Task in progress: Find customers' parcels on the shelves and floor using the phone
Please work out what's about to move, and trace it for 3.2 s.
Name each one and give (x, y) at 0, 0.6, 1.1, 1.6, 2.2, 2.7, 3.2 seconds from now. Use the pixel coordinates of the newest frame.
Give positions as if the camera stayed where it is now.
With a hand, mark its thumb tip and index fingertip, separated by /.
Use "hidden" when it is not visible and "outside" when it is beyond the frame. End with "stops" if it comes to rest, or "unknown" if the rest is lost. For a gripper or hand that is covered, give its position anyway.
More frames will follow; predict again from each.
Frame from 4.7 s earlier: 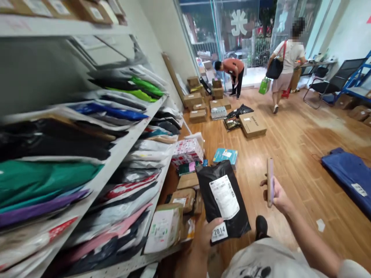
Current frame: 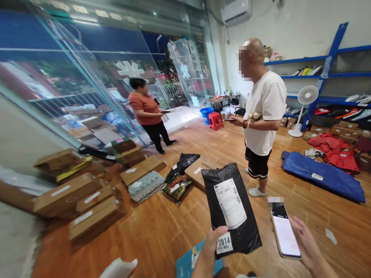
black plastic parcel with white labels (2014): (230, 209) (231, 200) (231, 195) (229, 194) (225, 195) (222, 195) (231, 207)
smartphone: (285, 229) (286, 228) (288, 226) (279, 225) (250, 220) (249, 220) (255, 218)
left hand: (228, 227)/(231, 213) (228, 215)/(232, 199) (230, 208)/(231, 197) (229, 209)/(230, 198) (233, 209)/(235, 209) (233, 211)/(234, 210) (235, 218)/(234, 215)

